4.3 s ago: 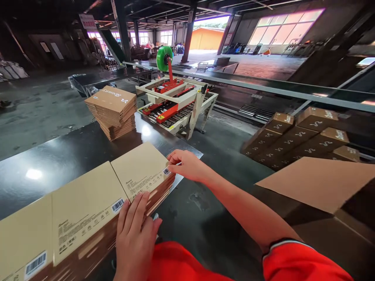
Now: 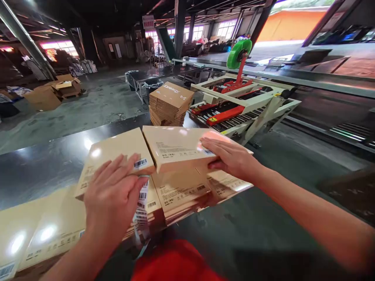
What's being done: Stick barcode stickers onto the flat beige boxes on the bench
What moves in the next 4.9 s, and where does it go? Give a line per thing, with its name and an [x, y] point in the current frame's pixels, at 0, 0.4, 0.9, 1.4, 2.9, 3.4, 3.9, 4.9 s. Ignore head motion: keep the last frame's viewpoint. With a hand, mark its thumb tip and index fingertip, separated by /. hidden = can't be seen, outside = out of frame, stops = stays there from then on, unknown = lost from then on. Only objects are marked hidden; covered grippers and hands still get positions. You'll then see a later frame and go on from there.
strip of barcode stickers: [141, 211] [134, 184] [51, 246] outside [21, 202] [91, 187] [36, 230] outside
flat beige box: [226, 142] [194, 119] [167, 144] stops
flat beige box: [176, 146] [160, 128] [151, 156] [151, 156] [151, 156] [151, 156] hidden hidden
flat beige box: [114, 158] [115, 138] [133, 166] [133, 166] [133, 166] [133, 166] [133, 166] hidden
flat beige box: [59, 219] [59, 219] [59, 219] [59, 219] [155, 121] [167, 141] [119, 157] hidden
flat beige box: [15, 238] [15, 238] [15, 238] [15, 238] [116, 132] [149, 153] stops
flat beige box: outside outside outside outside [66, 147] [127, 159] stops
left hand: [143, 176]/[141, 179] [137, 141]/[135, 146] unknown
right hand: [206, 163]/[199, 142] [175, 134]/[170, 122] [169, 151]/[165, 148] [30, 280]/[24, 230] [124, 144]/[121, 127] [165, 143]/[167, 139] [120, 202]/[106, 183] outside

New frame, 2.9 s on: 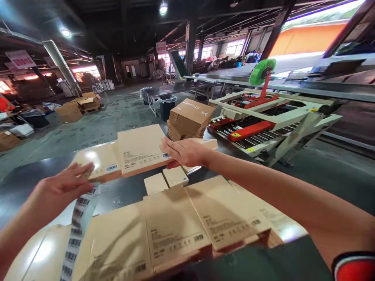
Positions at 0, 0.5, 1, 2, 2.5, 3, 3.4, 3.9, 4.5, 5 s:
strip of barcode stickers: [79, 226] [137, 214] [88, 259] outside outside outside outside outside outside outside
flat beige box: [199, 145] [197, 167] [196, 170] stops
flat beige box: [142, 148] [171, 169] stops
flat beige box: [97, 162] [145, 175] stops
left hand: [92, 186]/[94, 178] [147, 178]/[143, 186] unknown
right hand: [166, 167]/[161, 149] [198, 164]/[198, 159] [181, 240]/[166, 215] outside outside outside outside outside outside outside

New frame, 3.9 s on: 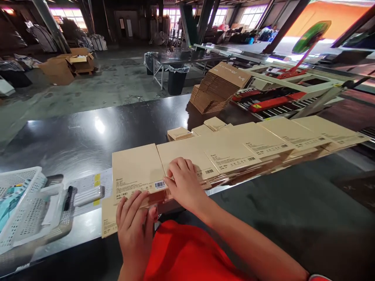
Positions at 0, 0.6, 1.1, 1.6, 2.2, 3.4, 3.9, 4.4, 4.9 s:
strip of barcode stickers: [172, 210] [199, 213] [217, 201] [211, 199] [216, 202] [259, 183] [254, 183] [259, 184] [309, 178]
barcode sticker: hidden [210, 206] [223, 170] [211, 173] stops
left hand: [150, 208]/[153, 211] [204, 211]/[203, 205] [214, 199]/[217, 206] [211, 197]/[213, 204] [213, 199]/[218, 205] [260, 181]/[261, 189] [254, 182]/[255, 189] [261, 182]/[263, 190] [312, 176]/[302, 168]
right hand: [165, 176]/[168, 177] [212, 203]/[208, 201] [222, 168]/[224, 173] [212, 168]/[215, 173] [225, 166]/[223, 166] [257, 158]/[262, 162] [254, 159]/[263, 163] [263, 156]/[263, 155] [327, 169]/[321, 165]

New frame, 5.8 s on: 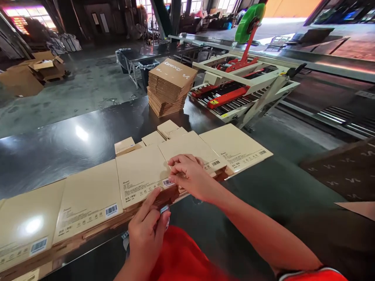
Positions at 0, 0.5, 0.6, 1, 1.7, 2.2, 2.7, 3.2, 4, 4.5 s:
strip of barcode stickers: [165, 212] [164, 214] [163, 214] [164, 216] [165, 240] [217, 202] [221, 195] [217, 198] [250, 194] [265, 194]
barcode sticker: hidden hidden hidden hidden [174, 241] [231, 165] [220, 166] stops
barcode sticker: hidden hidden hidden hidden hidden hidden hidden hidden [259, 188] [281, 169]
left hand: [163, 210]/[164, 226] [163, 212]/[163, 228] [163, 212]/[163, 228] [163, 213]/[163, 229] [166, 237]/[168, 229] [212, 196]/[216, 203] [216, 191]/[219, 198] [214, 193]/[216, 200] [255, 193]/[251, 183] [259, 188]/[263, 200]
right hand: [169, 177]/[173, 182] [171, 175]/[173, 182] [171, 177]/[174, 182] [171, 175]/[170, 171] [174, 240]/[174, 232] [231, 165]/[230, 171] [219, 162]/[226, 168] [213, 166]/[227, 166] [261, 189]/[259, 184] [292, 162]/[288, 170]

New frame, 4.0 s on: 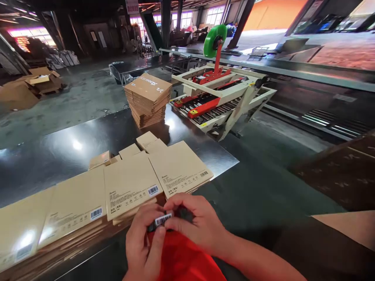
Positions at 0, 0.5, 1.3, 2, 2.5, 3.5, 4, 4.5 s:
strip of barcode stickers: [154, 226] [181, 222] [191, 215] [191, 218] [60, 280] [74, 217] [27, 238] outside
flat beige box: [179, 168] [179, 168] [179, 168] [179, 168] [179, 168] [189, 147] [149, 142] [149, 142]
flat beige box: [132, 183] [132, 183] [132, 183] [132, 183] [132, 183] [147, 165] [130, 154] [130, 154]
flat beige box: [75, 205] [75, 205] [75, 205] [75, 205] [75, 205] [92, 184] [111, 166] [111, 166]
flat beige box: [21, 230] [21, 230] [21, 230] [21, 230] [21, 230] [21, 230] [21, 230] [51, 218]
barcode sticker: [96, 212] [96, 212] [96, 212] [96, 212] [96, 212] [88, 186] hidden hidden
barcode sticker: [153, 190] [153, 190] [153, 190] [153, 190] [153, 190] [152, 164] hidden hidden
barcode sticker: [163, 219] [187, 198] [204, 175] [202, 174] [202, 174] hidden hidden hidden
left hand: [159, 225]/[161, 213] [176, 216]/[178, 230] [190, 213]/[186, 224] [191, 214]/[189, 230] [43, 276]/[48, 280] [72, 204]/[73, 208] [13, 223]/[34, 215] unknown
right hand: [164, 220]/[164, 215] [196, 190]/[196, 197] [207, 170]/[210, 176] [211, 170]/[211, 167] [189, 180]/[183, 160] [160, 167]/[150, 157] [144, 164]/[139, 155] [17, 254]/[1, 232]

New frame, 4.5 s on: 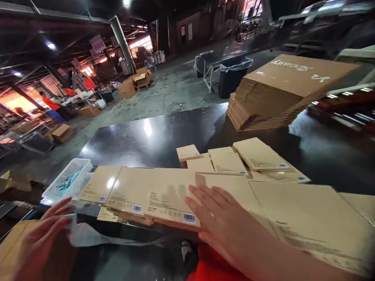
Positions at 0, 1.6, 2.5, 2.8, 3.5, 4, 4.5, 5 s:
strip of barcode stickers: [94, 236] [152, 218] outside outside outside outside outside outside
flat beige box: [175, 195] [202, 163] stops
left hand: [63, 219]/[74, 217] [149, 201]/[153, 210] outside outside outside outside outside outside
right hand: [195, 230]/[183, 201] [241, 218]/[230, 194] outside unknown

